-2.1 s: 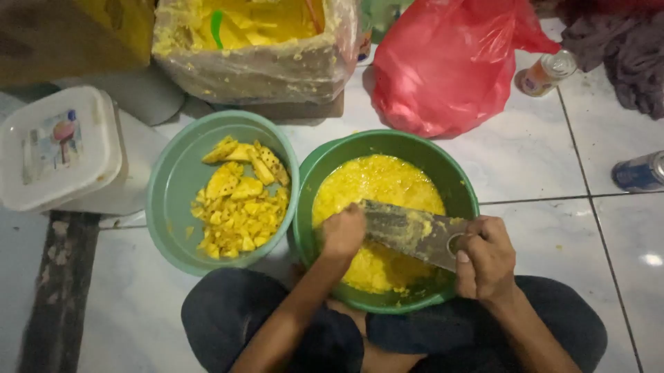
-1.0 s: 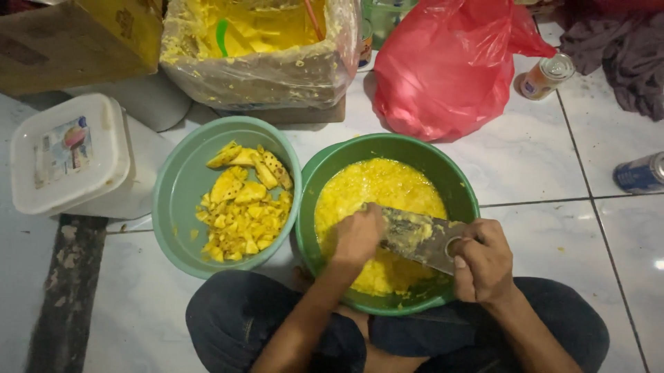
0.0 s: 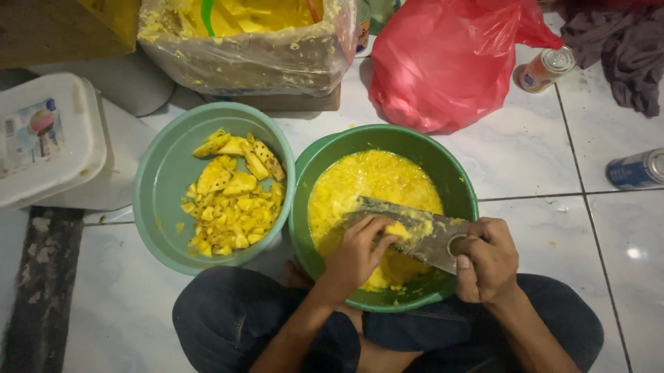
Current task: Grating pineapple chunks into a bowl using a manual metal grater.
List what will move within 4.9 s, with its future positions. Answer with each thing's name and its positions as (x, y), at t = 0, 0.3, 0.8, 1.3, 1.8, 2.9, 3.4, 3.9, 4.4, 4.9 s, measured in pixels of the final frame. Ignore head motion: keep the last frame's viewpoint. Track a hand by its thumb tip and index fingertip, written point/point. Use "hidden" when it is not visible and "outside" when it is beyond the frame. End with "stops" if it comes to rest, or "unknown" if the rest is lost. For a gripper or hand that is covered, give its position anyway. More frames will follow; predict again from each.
small pineapple piece: (396, 230) (405, 233) (410, 234) (397, 222) (416, 231) (380, 220) (387, 227) stops
left hand: (397, 234)/(393, 225) (401, 237)/(396, 228) (406, 238)/(402, 231) (395, 232)/(389, 223) (412, 236)/(406, 231) (382, 223)/(367, 225) (385, 230)/(385, 224) (382, 232)/(388, 223) (392, 238)/(383, 213) (392, 234)/(392, 207)

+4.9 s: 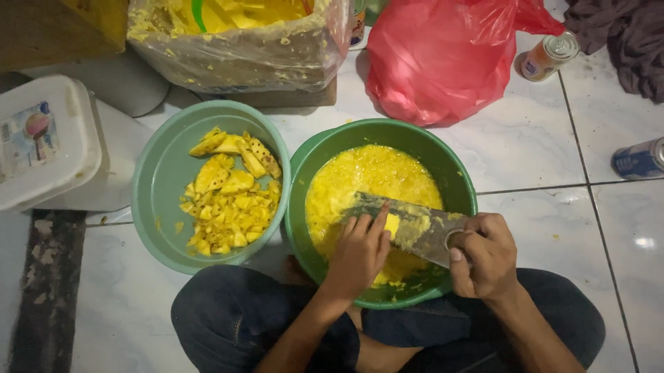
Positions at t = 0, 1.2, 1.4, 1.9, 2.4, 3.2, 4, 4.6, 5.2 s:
small pineapple piece: (390, 225) (333, 201) (261, 166) (221, 170) stops
large pineapple wedge: (238, 181) (238, 181) (239, 180) (241, 179) (245, 178) (301, 195) (337, 208) (307, 187) (308, 196)
left hand: (390, 232)/(391, 204) (323, 205)/(326, 190) (257, 170)/(257, 163) (238, 189)/(223, 186) (245, 183)/(234, 184) (297, 197)/(294, 177) (339, 197)/(344, 196) (298, 175)/(315, 153) (305, 190)/(315, 171)
right hand: (454, 248)/(452, 252) (450, 252)/(451, 244) (452, 253)/(453, 245) (457, 251)/(458, 246) (456, 248)/(456, 241) (450, 246)/(452, 243) (445, 253)/(448, 248) (444, 252)/(450, 249) (440, 246)/(449, 253)

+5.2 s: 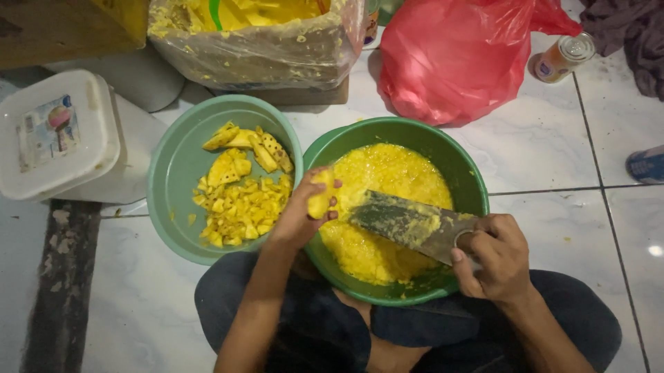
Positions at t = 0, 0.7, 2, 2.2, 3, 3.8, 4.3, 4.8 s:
flat metal grater: (420, 227) (421, 226) (420, 223) (417, 225) (421, 227) (421, 225) (420, 230) (434, 237)
large pineapple wedge: (321, 193) (340, 207) (268, 208) (258, 208) hidden hidden (307, 190) (404, 202)
left hand: (318, 187)/(327, 168) (334, 187)/(349, 183) (282, 197)/(257, 186) (317, 226)/(315, 224) (309, 216)/(301, 217) (276, 218)/(257, 185) (300, 175)/(305, 175) (407, 185)/(394, 188)
right hand: (454, 244)/(462, 251) (454, 244)/(462, 249) (465, 241)/(469, 236) (457, 245)/(460, 239) (464, 247)/(467, 243) (467, 244)/(470, 242) (456, 259)/(460, 253) (455, 280)/(462, 259)

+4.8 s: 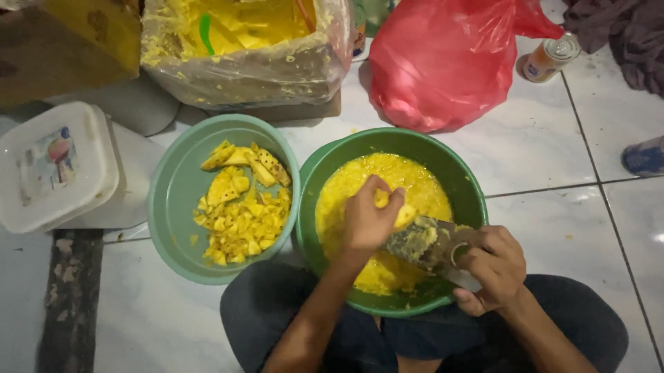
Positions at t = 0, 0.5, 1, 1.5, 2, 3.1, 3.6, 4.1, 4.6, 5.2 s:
large pineapple wedge: (397, 211) (373, 211) (370, 211) (395, 222) (391, 218) (375, 246) (363, 216) (375, 217) (361, 214) (361, 223)
left hand: (400, 193)/(387, 197) (372, 196)/(358, 198) (373, 202)/(357, 196) (410, 216)/(391, 214) (407, 215)/(380, 209) (386, 255)/(378, 228) (378, 217)/(356, 212) (383, 212)/(366, 211) (364, 204)/(349, 205) (365, 215)/(350, 216)
right hand: (452, 288)/(458, 266) (450, 284)/(455, 270) (444, 279)/(450, 272) (445, 276)/(453, 272) (445, 272)/(455, 268) (454, 272)/(461, 264) (450, 270)/(459, 265) (452, 281)/(456, 259) (442, 303)/(456, 263) (450, 276)/(475, 277)

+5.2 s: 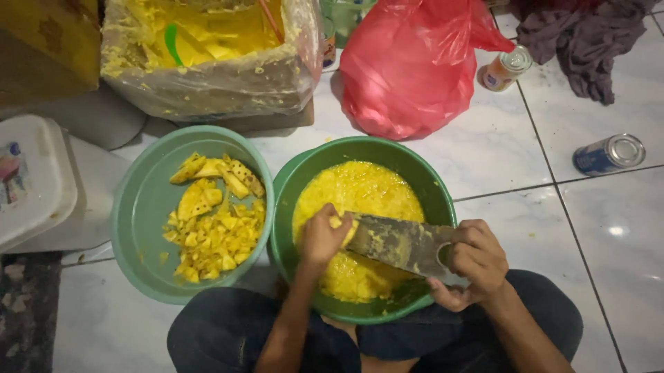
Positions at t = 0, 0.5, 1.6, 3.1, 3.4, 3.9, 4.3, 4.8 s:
large pineapple wedge: (344, 226) (336, 220) (384, 232) (342, 221) (366, 227) (365, 228) (374, 229) (373, 230)
left hand: (349, 218)/(334, 219) (341, 213)/(326, 210) (395, 226)/(379, 230) (346, 214)/(333, 214) (376, 221)/(365, 221) (371, 221)/(360, 216) (376, 220)/(366, 221) (378, 227)/(369, 225)
right hand: (432, 274)/(454, 274) (434, 274)/(461, 267) (430, 272)/(448, 266) (427, 269)/(444, 262) (425, 274)/(448, 270) stops

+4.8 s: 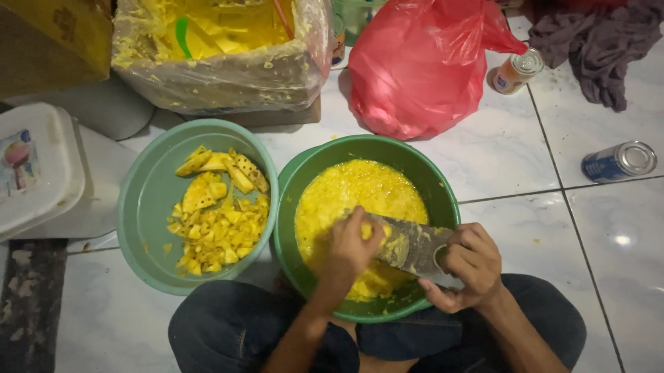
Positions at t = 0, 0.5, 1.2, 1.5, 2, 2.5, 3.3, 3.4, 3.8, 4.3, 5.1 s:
flat metal grater: (407, 247) (403, 245) (407, 247) (407, 244) (406, 246) (407, 247) (412, 252) (421, 242) (400, 247) (409, 247) (403, 246)
large pineapple wedge: (373, 231) (345, 218) (364, 217) (384, 256) (351, 228) (351, 222) (403, 230) (405, 252) (345, 226) (378, 232) (359, 233)
left hand: (379, 228)/(370, 226) (346, 208)/(333, 214) (371, 212)/(358, 210) (386, 259)/(380, 252) (353, 222)/(340, 221) (354, 217)/(343, 214) (401, 224)/(394, 218) (416, 248)/(408, 236) (346, 218)/(335, 219) (378, 227)/(367, 224) (359, 224)/(344, 224)
right hand: (422, 276)/(445, 274) (426, 274)/(446, 271) (425, 275)/(449, 276) (428, 273)/(452, 274) (430, 273)/(449, 271) (430, 271)/(452, 273) (431, 267)/(455, 277) (434, 265)/(455, 274) (436, 273)/(450, 274) (438, 270)/(449, 276) (440, 266)/(446, 271)

